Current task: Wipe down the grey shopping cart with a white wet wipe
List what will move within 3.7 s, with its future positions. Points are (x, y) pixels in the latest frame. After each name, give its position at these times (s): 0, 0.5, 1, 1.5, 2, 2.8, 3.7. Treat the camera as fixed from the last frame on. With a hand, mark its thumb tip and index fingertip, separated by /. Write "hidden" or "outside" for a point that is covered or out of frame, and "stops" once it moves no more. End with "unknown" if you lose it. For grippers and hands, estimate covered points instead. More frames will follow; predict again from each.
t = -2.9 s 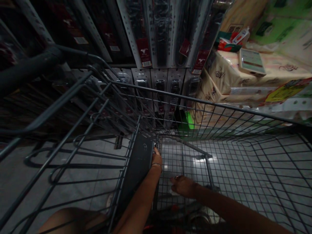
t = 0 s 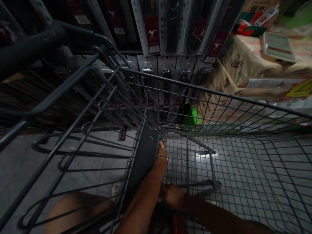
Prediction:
white wet wipe: (160, 197) (168, 204) (181, 202) (190, 185) (198, 156) (200, 187) (194, 157)
right hand: (165, 199)/(162, 200) (175, 210)/(174, 212) (191, 205)/(183, 204) (192, 185)/(191, 188) (203, 159)/(199, 159) (209, 191)/(202, 189) (202, 164)/(195, 161)

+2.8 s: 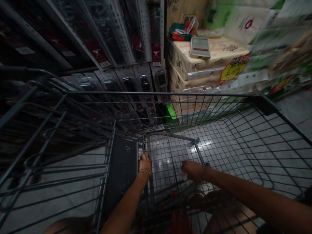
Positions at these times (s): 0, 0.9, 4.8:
white wet wipe: (184, 174) (175, 149) hidden
left hand: (147, 165)/(147, 155) (141, 173)/(140, 157) (139, 157)/(133, 148)
right hand: (191, 175)/(186, 175) (182, 154)/(176, 153) unknown

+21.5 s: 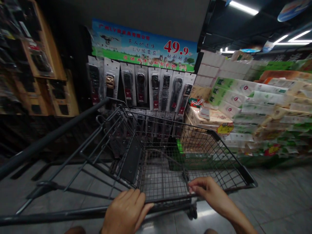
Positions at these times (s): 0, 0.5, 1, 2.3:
white wet wipe: (191, 189) (200, 177) (173, 174) (168, 186)
left hand: (150, 203)/(143, 207) (150, 202)/(143, 206) (151, 202)/(144, 206) (158, 180)/(150, 183)
right hand: (192, 187)/(189, 187) (198, 169)/(196, 167) (175, 172)/(173, 173) (175, 175)/(168, 179)

